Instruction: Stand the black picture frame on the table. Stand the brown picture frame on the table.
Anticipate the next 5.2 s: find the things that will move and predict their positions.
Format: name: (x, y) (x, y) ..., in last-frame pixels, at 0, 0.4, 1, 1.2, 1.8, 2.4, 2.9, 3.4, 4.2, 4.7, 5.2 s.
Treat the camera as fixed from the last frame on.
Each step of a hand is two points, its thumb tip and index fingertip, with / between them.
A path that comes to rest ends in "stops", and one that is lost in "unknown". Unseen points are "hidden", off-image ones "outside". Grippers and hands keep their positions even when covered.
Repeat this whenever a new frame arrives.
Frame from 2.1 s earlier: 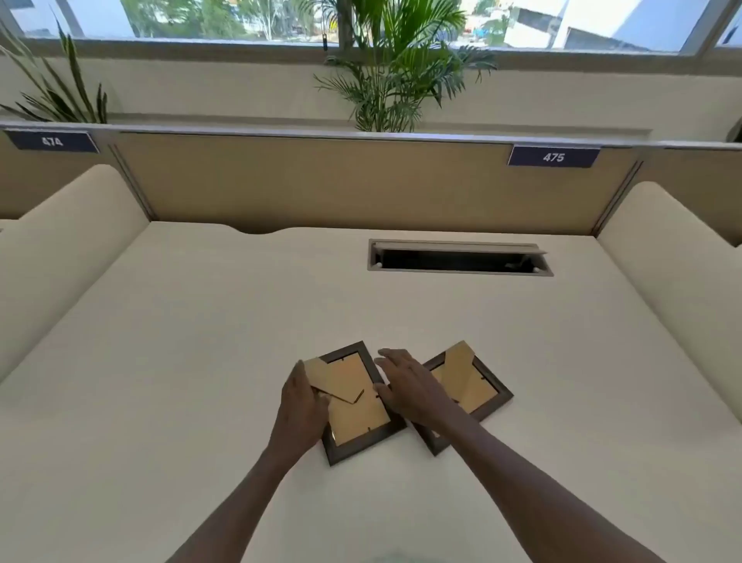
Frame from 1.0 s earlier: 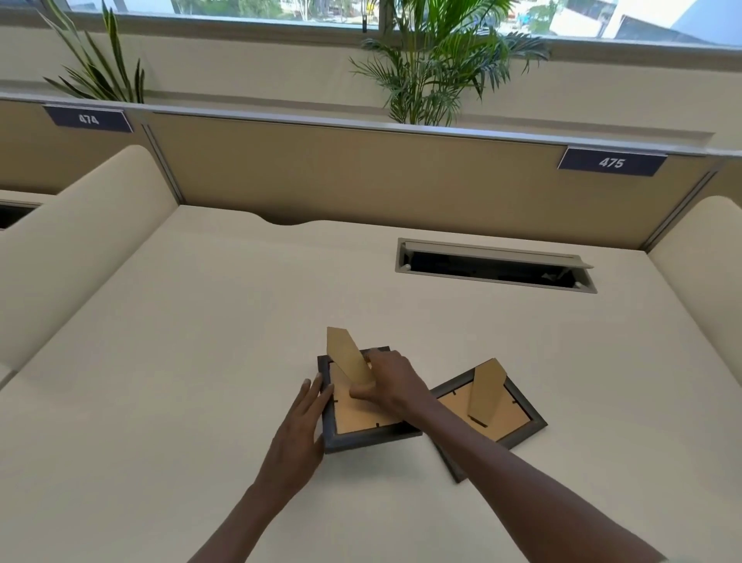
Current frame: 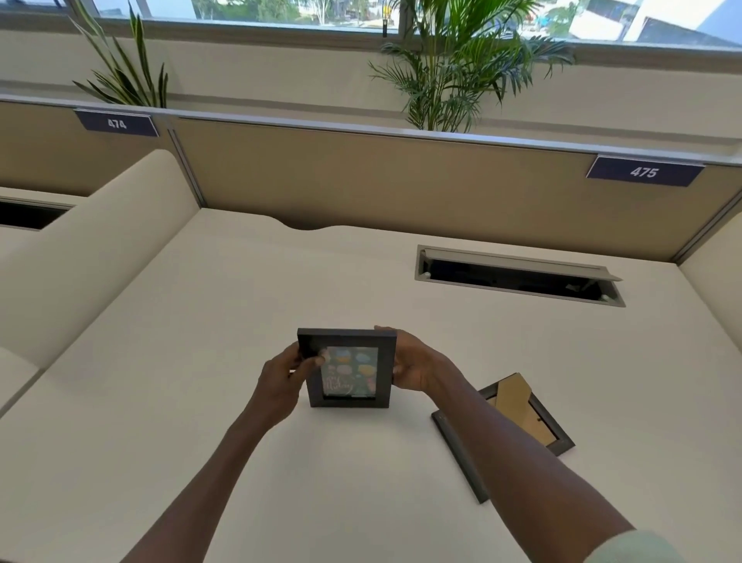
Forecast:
black picture frame: (348, 369) (339, 363) (328, 356) stops
brown picture frame: (506, 432) (506, 432) (506, 432) (506, 432) (500, 438) (500, 435) (471, 428) (431, 396) (429, 379) (424, 364) (420, 360)
left hand: (319, 357)/(325, 349) (308, 351)/(314, 360) (298, 349)/(306, 360) (300, 367)/(291, 364) (391, 418)/(387, 413) (432, 422)/(430, 410) (426, 420)/(429, 392) (389, 382)/(402, 371) (356, 388)/(354, 383) (287, 381)/(283, 363) (287, 392)/(292, 374)
right hand: (370, 331)/(359, 348) (375, 323)/(348, 350) (378, 323)/(339, 346) (381, 331)/(348, 358) (482, 399)/(490, 404) (491, 421)/(525, 405) (457, 405)/(468, 416) (439, 354)/(427, 377) (472, 374)/(442, 372) (453, 385)/(445, 377) (450, 378)/(443, 371)

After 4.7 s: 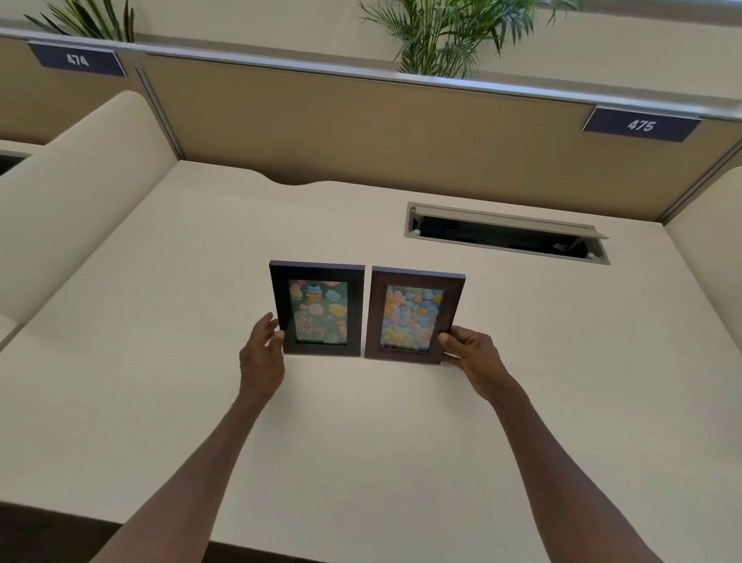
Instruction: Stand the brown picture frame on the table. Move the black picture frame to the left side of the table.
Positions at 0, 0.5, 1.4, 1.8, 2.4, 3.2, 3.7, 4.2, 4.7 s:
black picture frame: (319, 310) (319, 310) (320, 310) (320, 310) (321, 310) (269, 257) (230, 213) (216, 194) (208, 199)
left hand: (276, 333)/(271, 316) (276, 343)/(280, 327) (270, 341)/(273, 329) (256, 300)/(262, 287) (278, 301)/(282, 291) (221, 255)/(223, 245) (183, 208)/(184, 199) (176, 190)/(176, 183) (170, 196)/(171, 190)
right hand: (440, 336)/(432, 329) (437, 329)/(431, 323) (440, 325)/(448, 316) (420, 263)/(432, 248) (356, 275)/(356, 260) (305, 225)/(304, 217) (266, 207)/(267, 198) (247, 182)/(249, 185) (239, 185)/(240, 187)

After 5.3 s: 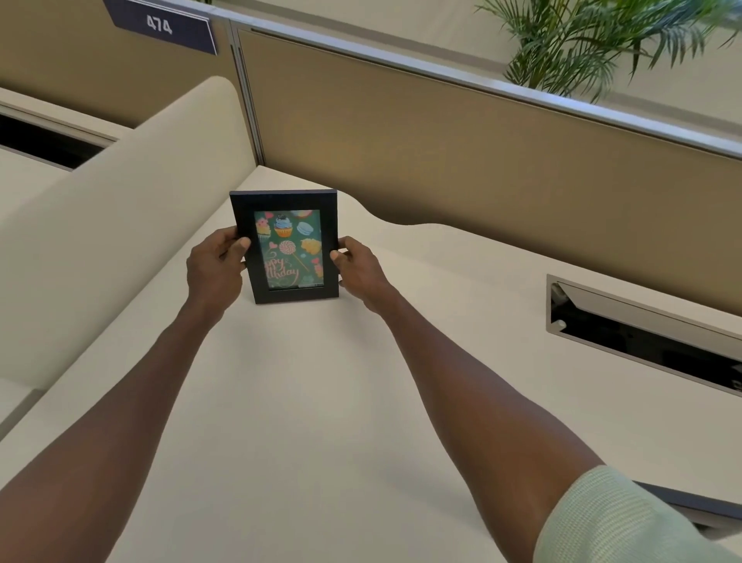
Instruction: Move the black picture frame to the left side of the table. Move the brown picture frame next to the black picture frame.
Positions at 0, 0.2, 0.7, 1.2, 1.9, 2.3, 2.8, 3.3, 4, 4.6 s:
brown picture frame: (690, 511) (690, 511) (690, 511) (690, 511) (690, 511) outside (595, 493) (455, 319) (404, 255) (392, 243)
left hand: (243, 239)/(246, 230) (246, 237)/(248, 228) (252, 246)/(241, 229) (312, 321)/(287, 299) (517, 524)/(514, 475) (552, 545)/(549, 497) (506, 476)/(515, 452) (394, 325)/(388, 306) (360, 263)/(354, 259) (350, 264)/(342, 262)
right hand: (336, 251)/(332, 251) (341, 253)/(336, 250) (346, 267)/(358, 251) (403, 297)/(411, 276) (740, 443)/(703, 435) (714, 541)/(699, 506) (643, 493)/(624, 458) (501, 324)/(492, 303) (446, 261)/(437, 252) (429, 243)/(423, 233)

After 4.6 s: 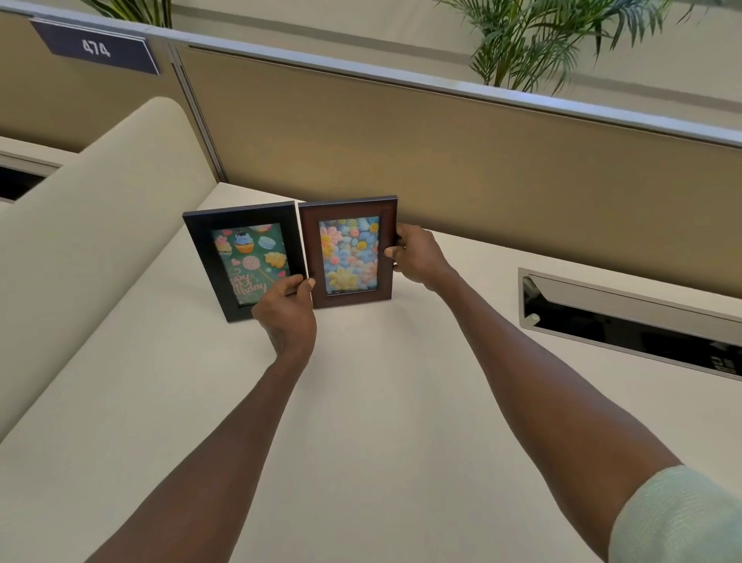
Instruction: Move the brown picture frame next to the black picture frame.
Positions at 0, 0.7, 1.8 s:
left hand: (310, 279)/(302, 276) (309, 282)/(301, 282) (310, 301)/(302, 300)
right hand: (391, 249)/(385, 239) (388, 245)/(382, 236) (387, 262)/(387, 255)

